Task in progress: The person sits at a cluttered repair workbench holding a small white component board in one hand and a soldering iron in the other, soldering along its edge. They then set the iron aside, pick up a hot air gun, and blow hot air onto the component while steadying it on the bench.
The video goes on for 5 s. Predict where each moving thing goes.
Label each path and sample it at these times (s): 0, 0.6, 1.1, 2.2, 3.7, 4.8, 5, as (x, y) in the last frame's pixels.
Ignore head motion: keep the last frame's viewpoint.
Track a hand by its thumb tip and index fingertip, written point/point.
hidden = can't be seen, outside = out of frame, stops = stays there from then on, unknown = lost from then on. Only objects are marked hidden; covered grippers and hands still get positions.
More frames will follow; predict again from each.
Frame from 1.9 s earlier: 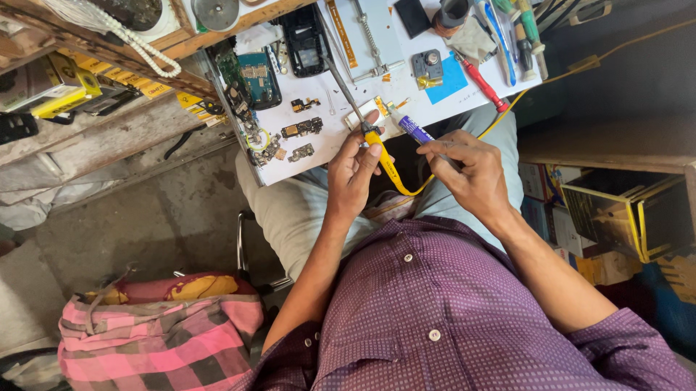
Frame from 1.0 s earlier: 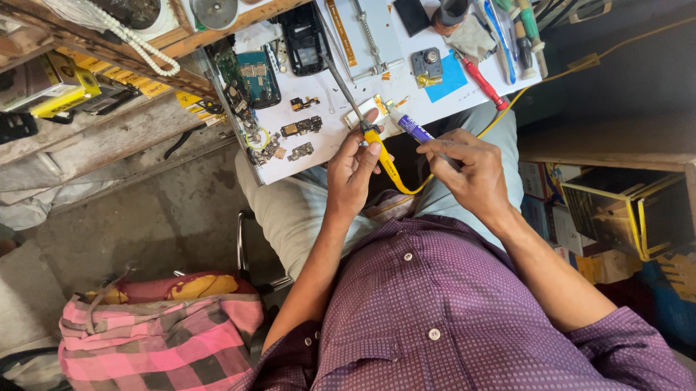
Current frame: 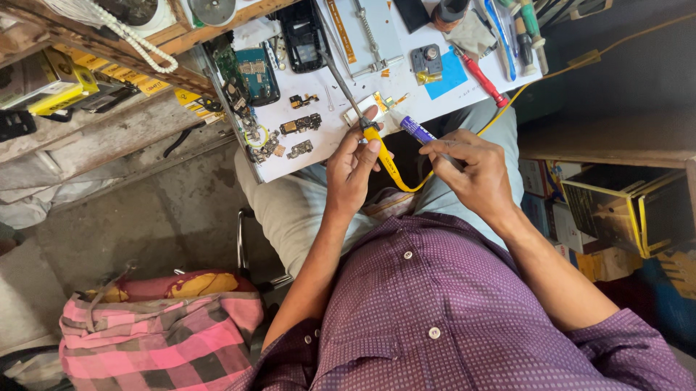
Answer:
yellow soldering iron: (373, 138) (372, 137) (376, 140) (522, 146) (475, 172) stops
purple and white flux tube: (418, 130) (438, 124) (514, 19) (515, 4) hidden hidden hidden
left hand: (375, 142)/(372, 113) (373, 142)/(372, 112) (377, 147)/(377, 116) (512, 148)/(517, 138) (377, 133)/(370, 117) stops
right hand: (436, 156)/(426, 148) (452, 155)/(444, 146) (506, 71)/(510, 56) (486, 171)/(534, 130) (447, 159)/(464, 150) (444, 155)/(461, 144) (444, 154)/(461, 145)

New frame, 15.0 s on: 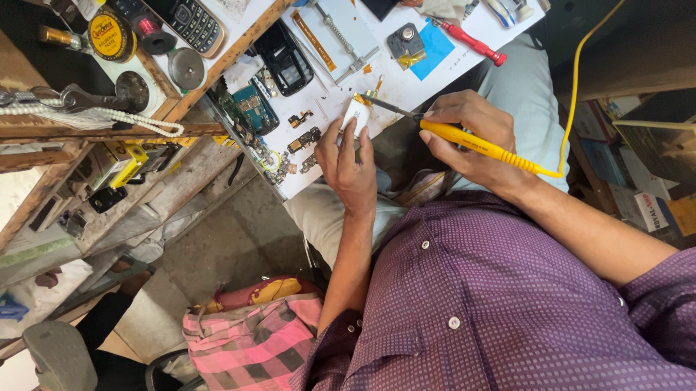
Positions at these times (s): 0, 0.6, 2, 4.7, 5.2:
yellow soldering iron: (455, 136) (454, 136) (490, 114) hidden hidden
left hand: (364, 130)/(352, 119) (364, 130)/(352, 119) (362, 133)/(349, 120) (356, 105)/(345, 94) (354, 133)/(345, 123)
right hand: (424, 132)/(432, 118) (425, 131)/(432, 117) (457, 109)/(469, 94) unknown

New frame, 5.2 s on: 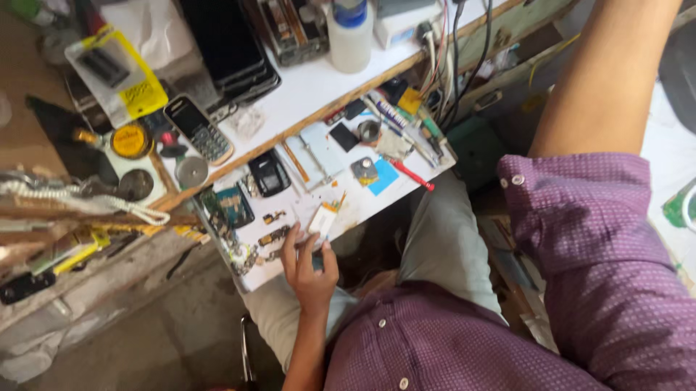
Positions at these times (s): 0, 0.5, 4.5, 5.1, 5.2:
left hand: (323, 242)/(316, 233) (317, 249)/(309, 239) (277, 236)/(283, 226) (481, 228)/(469, 210) (480, 226)/(466, 211)

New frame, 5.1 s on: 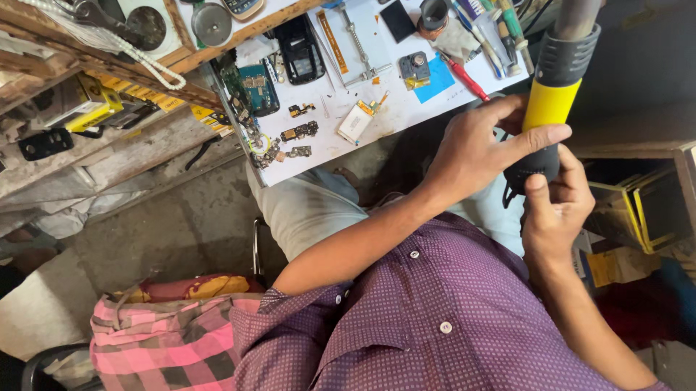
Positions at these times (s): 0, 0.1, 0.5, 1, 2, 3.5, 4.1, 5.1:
black and yellow hot air gun: (550, 105) (547, 104) (566, 90) (564, 126) (518, 159) (527, 156) (392, 133) (329, 144)
left hand: (560, 137)/(543, 118) (560, 134)/(541, 118) (571, 130)/(566, 113) (558, 155)/(571, 156) (299, 147)/(323, 104) (272, 146)/(290, 103) (403, 152)/(411, 132) (339, 150)/(335, 129)
right hand: (531, 176)/(548, 145) (524, 179)/(549, 147) (489, 196)/(512, 155) (537, 156)/(592, 132) (539, 181)/(542, 137) (527, 187)/(553, 131) (411, 157)/(416, 111) (470, 35)/(474, 9)

